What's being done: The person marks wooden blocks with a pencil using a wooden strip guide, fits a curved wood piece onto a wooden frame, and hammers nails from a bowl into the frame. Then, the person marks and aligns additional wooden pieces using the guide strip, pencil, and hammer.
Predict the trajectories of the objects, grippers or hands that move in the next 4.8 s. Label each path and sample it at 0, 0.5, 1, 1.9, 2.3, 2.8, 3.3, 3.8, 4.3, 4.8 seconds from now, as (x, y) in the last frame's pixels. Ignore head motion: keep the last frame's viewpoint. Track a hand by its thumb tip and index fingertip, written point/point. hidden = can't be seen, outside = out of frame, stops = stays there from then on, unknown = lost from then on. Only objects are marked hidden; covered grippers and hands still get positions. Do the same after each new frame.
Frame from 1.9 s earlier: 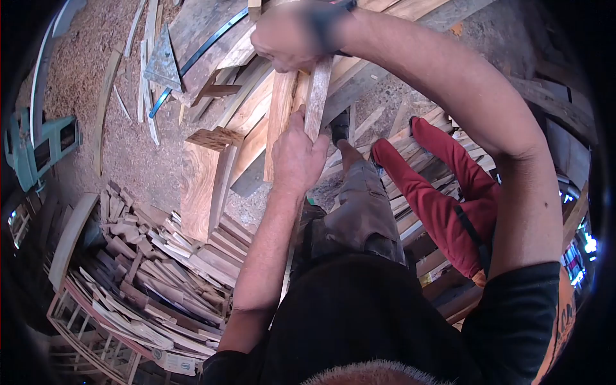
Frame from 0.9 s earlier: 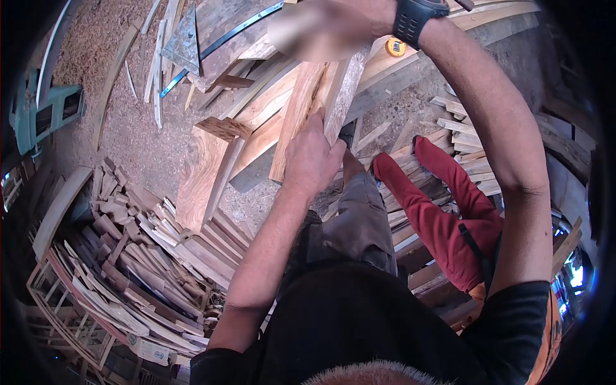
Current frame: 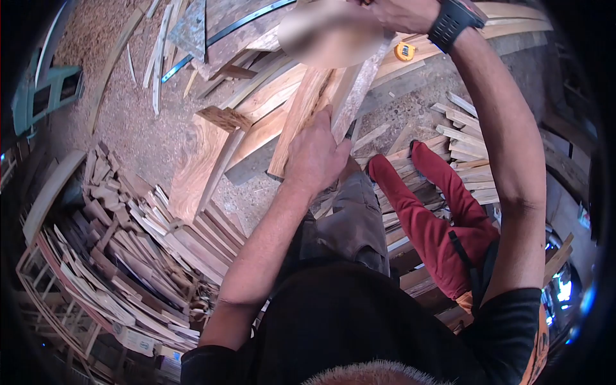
long wooden plank: (337, 135) (335, 136) (325, 133) (325, 135) (356, 169) (376, 187) (324, 209) (216, 208) (162, 204) (152, 213)
yellow pencil: hidden hidden hidden (386, 89) (356, 113) (347, 161) (340, 227) (239, 251) (219, 204) (190, 151)
left hand: (340, 137)/(324, 107) (344, 140)/(327, 110) (337, 139)/(324, 109) (338, 137)/(325, 108) (345, 183)/(346, 142) (360, 214)/(361, 174) (296, 236)/(286, 217) (199, 248)/(209, 237) (160, 243)/(168, 235) (150, 227)/(156, 223)
right hand: (353, 16)/(368, 15) (332, 56)/(345, 47) outside (402, 92)/(388, 86) (380, 124)/(357, 111) (368, 164)/(356, 153) (359, 208)/(327, 194) (220, 249)/(219, 239) (203, 225)/(205, 209) (184, 168)/(180, 149)

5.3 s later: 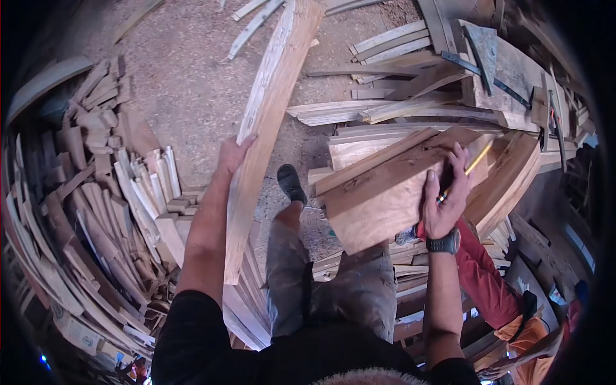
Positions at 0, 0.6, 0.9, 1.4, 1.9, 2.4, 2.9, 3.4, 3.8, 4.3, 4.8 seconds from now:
long wooden plank: (260, 135) (279, 71) (293, 60) (327, 78) stops
yellow pencil: (466, 171) (460, 167) (457, 164) (454, 162) (555, 199) (553, 202) (551, 203) (549, 205) (546, 197) (543, 193) (543, 190)
wooden guide strip with cross block: (544, 108) (544, 108) (544, 108) (544, 108) (544, 108) (528, 104) (553, 155) (540, 180) (534, 174) (530, 171) (530, 170)
left hand: (256, 133)/(248, 138) (280, 70)/(267, 61) (281, 67)/(272, 61) (317, 79)/(316, 89) (471, 147)/(458, 130) (467, 137)/(445, 134) (468, 137)/(446, 133) (466, 137)/(444, 132) (468, 137)/(447, 133) (461, 136)/(444, 132) (531, 142)/(518, 129)
right hand: (434, 172)/(450, 152) (424, 171)/(445, 149) (421, 171)/(440, 148) (427, 170)/(444, 150) (553, 189)/(557, 181) (545, 127)/(546, 124) (561, 176)/(565, 170) (539, 204)/(544, 198) (535, 195)/(539, 190) (532, 193)/(537, 185) (532, 193)/(537, 184)

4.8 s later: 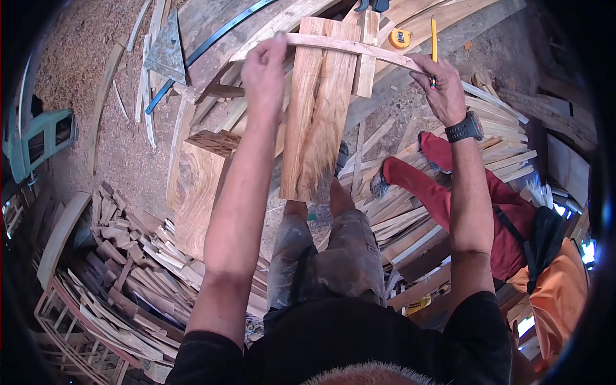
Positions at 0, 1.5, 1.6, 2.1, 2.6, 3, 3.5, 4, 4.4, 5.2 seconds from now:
yellow pencil: (434, 51) (444, 52) (438, 51) (391, 63) stops
left hand: (285, 37)/(274, 41) (308, 26)/(294, 39) stops
right hand: (414, 71)/(410, 53) (425, 53)/(426, 31) (434, 56)/(428, 28) (377, 41)/(364, 39) (368, 41)/(362, 43) stops

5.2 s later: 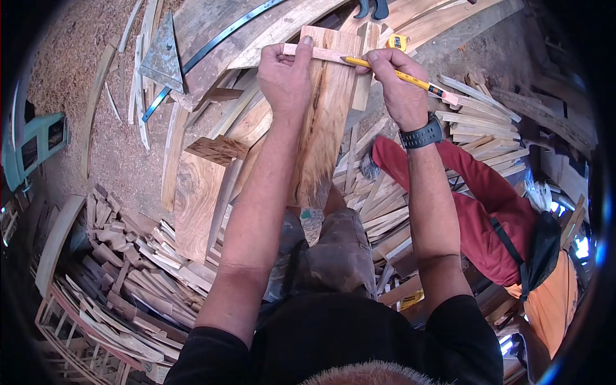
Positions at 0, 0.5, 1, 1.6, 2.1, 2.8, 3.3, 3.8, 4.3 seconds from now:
yellow pencil: (392, 72) (432, 101) (387, 126) (379, 101) (376, 134) (372, 127) (381, 112) (421, 158) hidden
wooden guide strip with cross block: (366, 64) (366, 65) (367, 64) (368, 63) (366, 95) (358, 96) (343, 79) (336, 67) (341, 70)
left hand: (308, 37)/(295, 49) (309, 38)/(296, 48) (310, 37)/(295, 48) (307, 35)/(294, 46) (310, 64)/(292, 52) (308, 67)/(284, 54) (309, 133)/(291, 125) (306, 137)/(292, 125) (313, 190)/(308, 184)
right hand: (371, 53)/(363, 57) (439, 76)/(414, 59) (380, 98)/(380, 91) (364, 77)/(366, 70) (364, 112)/(370, 100) (352, 108)/(354, 99) (356, 111)/(361, 85) (413, 136)/(406, 123) (365, 249)/(361, 248)

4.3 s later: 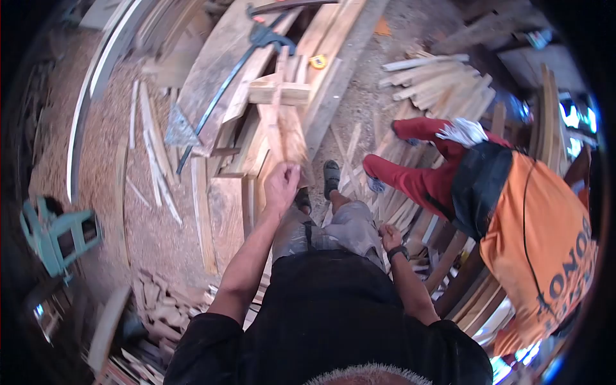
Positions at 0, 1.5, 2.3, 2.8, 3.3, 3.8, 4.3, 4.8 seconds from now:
yellow pencil: hidden hidden (402, 306) (438, 376) (444, 358) (446, 359) (441, 362) (441, 364)
left hand: (296, 165)/(293, 166) (364, 153)/(361, 155) (371, 162)/(368, 160) (381, 229)/(375, 222) (455, 313)/(446, 312) (527, 332)/(525, 325) (556, 258)/(558, 248) (560, 218)/(564, 209)
right hand: (380, 221)/(378, 224) (411, 253)/(403, 251) (410, 301)/(412, 305) (446, 370)/(450, 376) (455, 348)/(457, 353) (454, 348)/(457, 354) (448, 358)/(447, 357) (448, 362)/(442, 360)

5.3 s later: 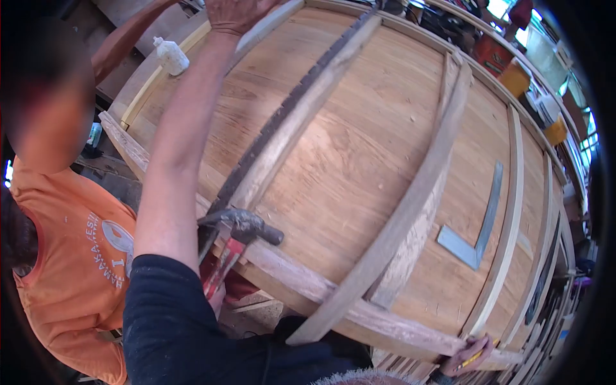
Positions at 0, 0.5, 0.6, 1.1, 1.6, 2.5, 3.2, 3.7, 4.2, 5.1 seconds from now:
yellow pencil: (476, 355) (477, 352) (486, 344) (485, 354) outside outside outside outside outside outside
yellow bowl of nails: (264, 18) (391, 77) (418, 237) outside outside outside outside stops
left hand: outside (326, 83)/(300, 55) (336, 232)/(308, 198) outside/(460, 378) outside outside (450, 384)/(461, 378) (453, 372)/(457, 368) (472, 367)/(474, 361) (481, 375)/(477, 371)
right hand: (485, 338)/(487, 332) (479, 330)/(484, 320) (479, 327)/(485, 312) (473, 357)/(476, 324) outside/(440, 368) outside/(474, 375) outside/(482, 370) outside/(480, 375) outside/(480, 373) outside/(485, 366)

